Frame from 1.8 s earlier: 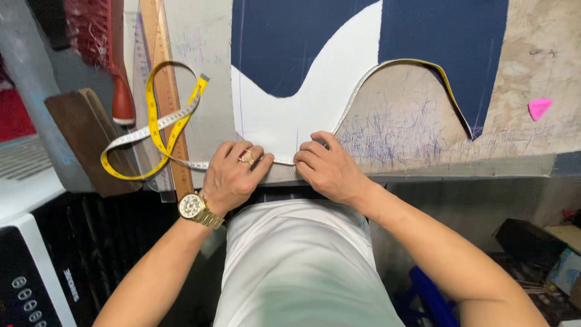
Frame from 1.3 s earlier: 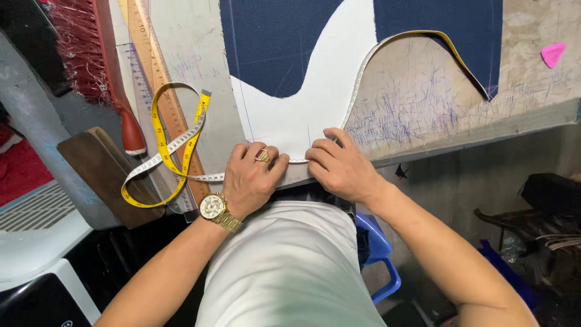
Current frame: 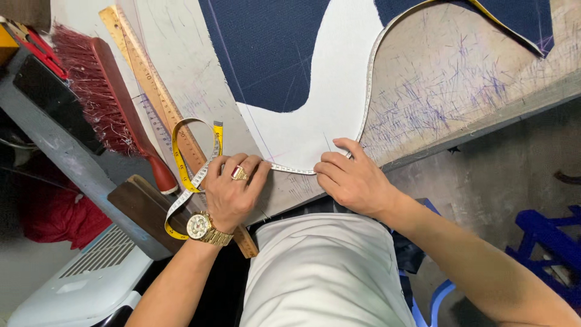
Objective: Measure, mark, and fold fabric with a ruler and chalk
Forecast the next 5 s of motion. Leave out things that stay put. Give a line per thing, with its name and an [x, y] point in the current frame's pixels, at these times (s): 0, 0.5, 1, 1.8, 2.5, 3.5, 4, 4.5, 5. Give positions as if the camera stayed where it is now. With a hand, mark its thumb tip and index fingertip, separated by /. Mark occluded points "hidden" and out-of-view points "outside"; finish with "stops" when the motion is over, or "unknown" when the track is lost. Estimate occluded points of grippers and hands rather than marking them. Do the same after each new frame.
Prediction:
yellow and white measuring tape: [200, 186] [195, 184] [195, 186] [197, 184] [190, 151] [116, 117] stops
navy fabric piece with white facing: [331, 45] [331, 45] [331, 45] [331, 45] [331, 45] outside outside stops
long clear curved ruler: hidden hidden hidden hidden [97, 43] [97, 43] [142, 109] [138, 123] [131, 101]
left hand: [266, 164]/[266, 164] [265, 164]/[266, 165] [264, 162]/[264, 164] [260, 162]/[263, 165] [88, 184]/[97, 177] [349, 159]/[344, 143] [215, 174]/[214, 174] [195, 175]/[202, 176] [204, 152]/[194, 154]
right hand: [314, 174]/[321, 177] [315, 174]/[321, 177] [313, 174]/[320, 176] [313, 174]/[317, 177] [314, 201]/[309, 186] [403, 8]/outside [392, 77]/[393, 61] outside outside

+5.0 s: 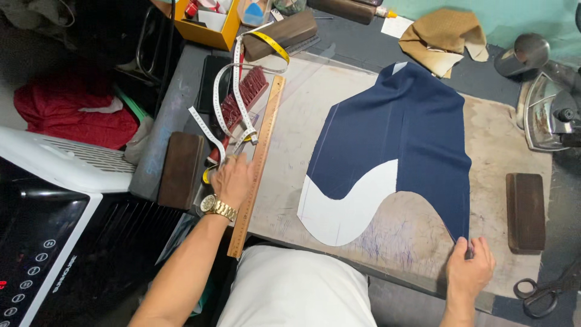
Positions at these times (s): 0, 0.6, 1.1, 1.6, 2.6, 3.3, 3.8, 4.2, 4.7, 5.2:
long clear curved ruler: [261, 114] [258, 114] [245, 106] [255, 115] [223, 277] [324, 157] [314, 168] stops
blue ballpoint pen: hidden outside outside [283, 66] [326, 297] [328, 272] [325, 250] [321, 244] stops
left hand: [255, 162]/[246, 159] [246, 158]/[234, 152] [229, 167]/[236, 149] [234, 166]/[225, 159] [113, 239]/[100, 243] [313, 185]/[314, 163] [304, 196]/[313, 175] [305, 203]/[312, 179] stops
right hand: [464, 242]/[471, 240] [362, 93]/[366, 86] outside [293, 62]/[289, 63] [293, 306]/[301, 263] [314, 252]/[321, 241] [305, 238]/[318, 229] [298, 237]/[314, 227] stops

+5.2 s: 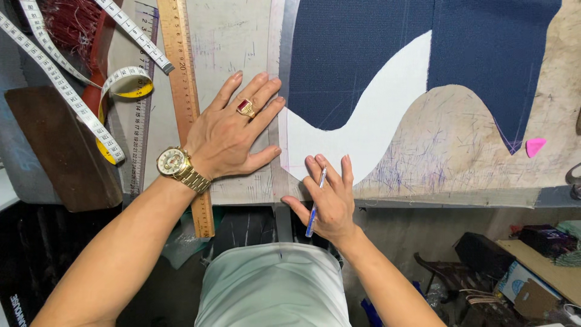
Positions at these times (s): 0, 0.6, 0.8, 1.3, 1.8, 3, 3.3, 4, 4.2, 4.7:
blue ballpoint pen: [316, 203] [316, 203] [316, 203] [315, 204] [317, 205] [317, 204] [316, 203] [315, 201] [319, 206] [330, 141]
left hand: [281, 147]/[282, 100] [280, 147]/[283, 100] [281, 146]/[282, 100] [280, 148]/[281, 102] [280, 148]/[281, 104] [280, 148]/[281, 104] [279, 148]/[280, 105] [280, 156]/[281, 105] stops
right hand: [282, 196]/[304, 180] [283, 197]/[304, 181] [282, 196]/[304, 181] [280, 198]/[302, 181] [280, 197]/[303, 182] [281, 198]/[303, 182] [281, 197]/[303, 182] [279, 197]/[303, 185] [296, 200]/[305, 185] [301, 139]/[298, 133]

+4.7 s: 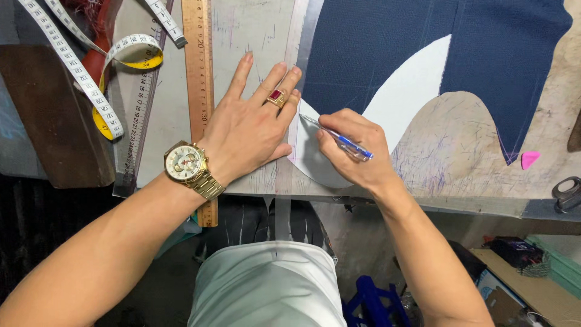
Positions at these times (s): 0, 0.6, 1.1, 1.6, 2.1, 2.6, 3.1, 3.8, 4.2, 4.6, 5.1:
long clear curved ruler: [293, 95] [293, 95] [291, 98] [289, 95] [288, 93] [287, 97] [291, 77] [259, 70] [253, 86] [259, 95] [259, 95]
blue ballpoint pen: [339, 138] [325, 178] [316, 200] [316, 188] [325, 162] [320, 157] [381, 189] [434, 178] stops
pink triangular tailor's chalk: [529, 159] [529, 159] [529, 159] [529, 159] [529, 159] [529, 159] [529, 159] [527, 158] [514, 160] [315, 165] [301, 153]
left hand: [288, 150]/[298, 91] [289, 151]/[298, 92] [287, 151]/[296, 94] [286, 151]/[295, 94] [287, 151]/[296, 94] [287, 152]/[294, 93] [285, 152]/[292, 94] [258, 127]/[269, 98] [269, 139]/[276, 123] [289, 153]/[292, 130] [289, 154]/[291, 131]
right hand: [319, 131]/[315, 125] [305, 164]/[306, 162] [301, 186]/[303, 181] [299, 174]/[300, 166] [307, 157]/[304, 153] [305, 158]/[303, 155] [360, 199]/[358, 208] [532, 161]/[534, 173] [501, 161]/[506, 157] [315, 169]/[319, 154] [301, 158]/[303, 148]

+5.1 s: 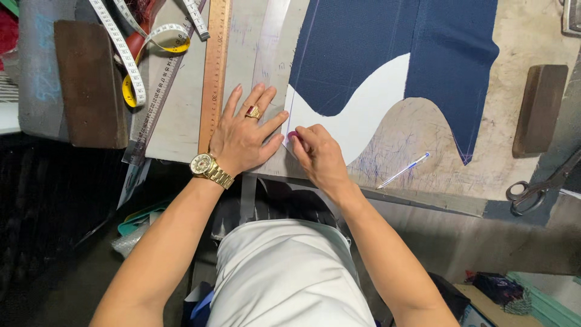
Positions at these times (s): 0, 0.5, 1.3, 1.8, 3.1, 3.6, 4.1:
long clear curved ruler: [263, 82] [259, 91] [296, 84] [283, 96] [284, 108] stops
pink triangular tailor's chalk: [293, 136] [316, 160] [287, 193] [299, 189] [311, 135] [300, 109] [294, 124]
left hand: [283, 134]/[287, 114] [257, 146]/[264, 142] [275, 190]/[272, 196] [290, 147]/[293, 111] [285, 142]/[291, 109] stops
right hand: [293, 139]/[295, 133] [314, 162]/[313, 163] [285, 198]/[279, 192] [299, 194]/[295, 188] [313, 138]/[314, 136] [298, 111]/[298, 110] [293, 128]/[293, 130]

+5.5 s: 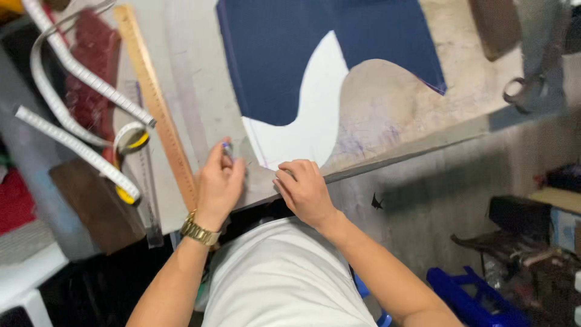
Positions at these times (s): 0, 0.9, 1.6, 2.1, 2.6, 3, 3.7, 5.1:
navy fabric piece with white facing: [318, 59] [369, 25] [360, 29] [362, 31] [390, 25] [388, 8] [376, 8] [370, 12]
blue ballpoint pen: [227, 150] [208, 153] stops
dark brown rectangular weight: [495, 23] [495, 23] [495, 23] [495, 23] [495, 23] [495, 23] outside [498, 19]
left hand: [243, 163]/[230, 139] outside outside outside outside [421, 47]/[434, 44] [421, 64]/[436, 59] [423, 132]/[418, 118]
right hand: [275, 180]/[276, 177] [448, 106]/[444, 109] [431, 109]/[436, 112] [440, 104]/[447, 108] [440, 102]/[449, 105] [443, 98]/[451, 101] [476, 13]/outside [503, 39]/[512, 32]

